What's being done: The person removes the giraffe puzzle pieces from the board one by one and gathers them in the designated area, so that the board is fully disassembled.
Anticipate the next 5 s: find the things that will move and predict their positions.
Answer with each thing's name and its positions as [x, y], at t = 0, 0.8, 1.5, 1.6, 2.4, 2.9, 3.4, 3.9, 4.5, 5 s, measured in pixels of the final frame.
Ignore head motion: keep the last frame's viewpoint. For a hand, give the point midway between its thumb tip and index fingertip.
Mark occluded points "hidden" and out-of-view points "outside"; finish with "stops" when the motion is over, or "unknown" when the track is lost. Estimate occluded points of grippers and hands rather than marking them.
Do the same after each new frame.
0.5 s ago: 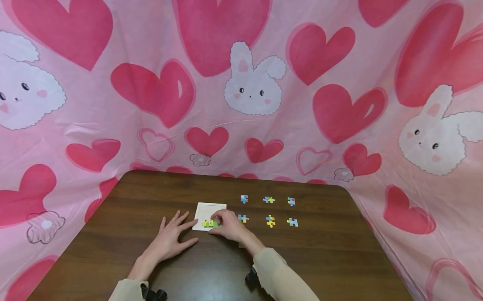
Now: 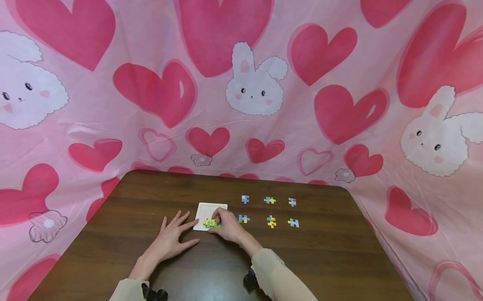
yellow and green puzzle piece: [211, 223] [211, 223] [212, 221] [212, 220] [225, 219] [246, 226] [264, 237] [272, 244] stops
right hand: [209, 228] [209, 227] [209, 225] [209, 223] [224, 222] [246, 229] [264, 240] [273, 247] [275, 250] [270, 243]

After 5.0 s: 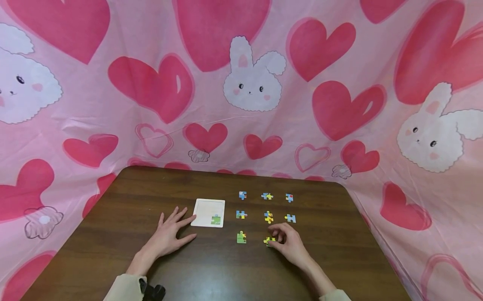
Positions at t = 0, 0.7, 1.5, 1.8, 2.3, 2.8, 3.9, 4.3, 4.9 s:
green and blue corner puzzle piece: [216, 220] [216, 220] [216, 220] [216, 220] [215, 221] [216, 220] [215, 220] [216, 219] [228, 215]
right hand: [267, 239] [234, 224] [218, 221] [213, 221] [212, 226] [211, 224] [211, 224] [214, 222] [227, 218]

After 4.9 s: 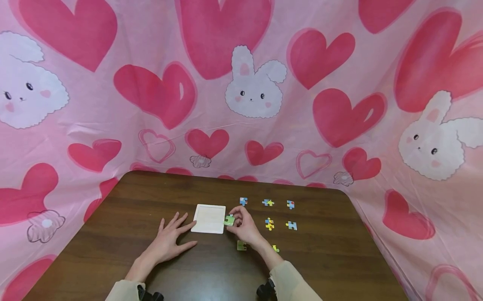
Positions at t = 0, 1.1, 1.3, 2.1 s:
green and blue corner puzzle piece: [229, 221] [281, 238] [291, 242] [296, 248]
right hand: [228, 224] [280, 241] [290, 245] [296, 253]

